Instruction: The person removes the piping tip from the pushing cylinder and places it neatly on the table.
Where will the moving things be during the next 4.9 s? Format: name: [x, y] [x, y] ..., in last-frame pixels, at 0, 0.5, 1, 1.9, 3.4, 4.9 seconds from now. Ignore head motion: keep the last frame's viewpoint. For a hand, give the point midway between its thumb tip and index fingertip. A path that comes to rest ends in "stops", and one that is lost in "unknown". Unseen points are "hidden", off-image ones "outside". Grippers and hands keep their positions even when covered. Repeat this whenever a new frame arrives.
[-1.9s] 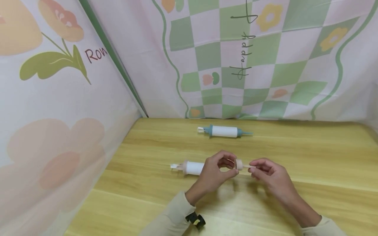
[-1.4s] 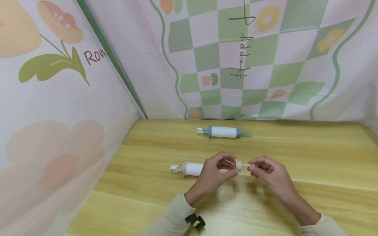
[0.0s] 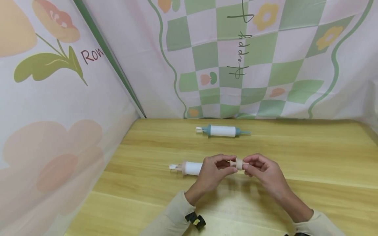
pink piping tip: [243, 164] [235, 163] [234, 163] [234, 164] [244, 167] [258, 174]
pink coupler ring: [239, 164] [239, 163] [238, 163] [240, 165] [270, 167] [281, 174]
left hand: [245, 164] [244, 163] [244, 163] [242, 164] [248, 168] [261, 174]
right hand: [251, 164] [251, 162] [248, 162] [249, 164] [277, 165] [288, 172]

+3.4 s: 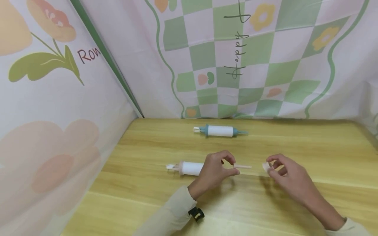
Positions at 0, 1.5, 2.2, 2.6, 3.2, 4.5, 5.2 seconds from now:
pink piping tip: [241, 167] [254, 174] [256, 176] stops
pink coupler ring: [266, 167] [277, 174] [277, 174] [278, 174] [279, 175] hidden [277, 175]
left hand: [245, 168] [258, 174] [259, 178] [260, 178] [260, 179] [260, 170] [239, 148]
right hand: [274, 165] [285, 172] [282, 174] [283, 175] [285, 174] [282, 165] [275, 149]

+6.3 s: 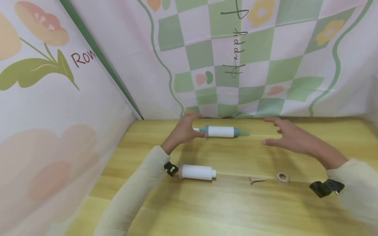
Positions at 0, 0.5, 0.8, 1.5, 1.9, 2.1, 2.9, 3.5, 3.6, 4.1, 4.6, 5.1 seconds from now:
left hand: [213, 126] [203, 121] [199, 119] [203, 124] [205, 123] [206, 124] [212, 128] [215, 131] [214, 130] [215, 129] [214, 127] [217, 125]
right hand: [271, 129] [277, 121] [276, 123] [262, 126] [256, 128] [254, 128] [247, 129] [243, 132] [243, 131] [243, 132] [244, 129] [249, 126]

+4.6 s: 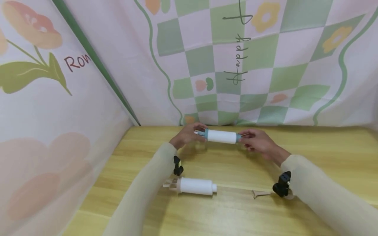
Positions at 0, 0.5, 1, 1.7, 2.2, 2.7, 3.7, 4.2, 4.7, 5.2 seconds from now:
white pushing cylinder with blue handle: [221, 136] [223, 135] [223, 136] [225, 141] [228, 146] [231, 153] [229, 161] stops
blue piping tip with coupler ring: [240, 138] [244, 137] [246, 137] [253, 143] [257, 148] [262, 155] [258, 162] stops
left hand: [215, 135] [217, 133] [216, 135] [216, 139] [218, 144] [220, 152] [218, 161] stops
right hand: [246, 137] [252, 135] [252, 135] [258, 140] [262, 144] [267, 152] [269, 152] [265, 158] [265, 159] [264, 161]

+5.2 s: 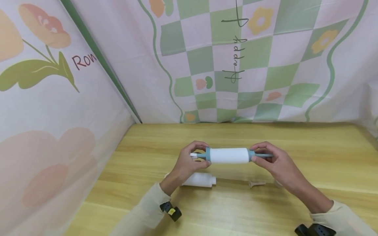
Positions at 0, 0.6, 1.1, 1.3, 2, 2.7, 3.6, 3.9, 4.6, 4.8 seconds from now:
right hand: [259, 153] [263, 147] [264, 149] [263, 151] [261, 153] [263, 145] [261, 150] [258, 151] [260, 144] [260, 147]

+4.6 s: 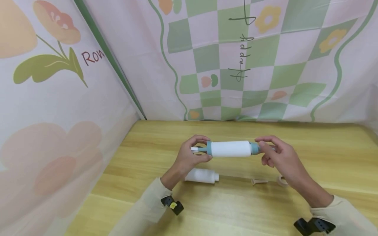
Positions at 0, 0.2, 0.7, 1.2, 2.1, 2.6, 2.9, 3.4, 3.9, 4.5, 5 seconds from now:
white pushing cylinder with blue handle: [230, 149] [230, 149] [230, 151] [229, 150] [229, 152] [228, 152] [228, 151] [227, 148] [220, 145] [213, 138] [209, 134]
blue piping tip with coupler ring: [256, 148] [256, 149] [257, 151] [258, 151] [255, 152] [256, 152] [257, 151] [258, 148] [262, 145] [260, 141] [260, 139]
left hand: [219, 149] [219, 150] [219, 150] [218, 151] [218, 151] [218, 151] [217, 151] [216, 149] [211, 144] [206, 138] [203, 134]

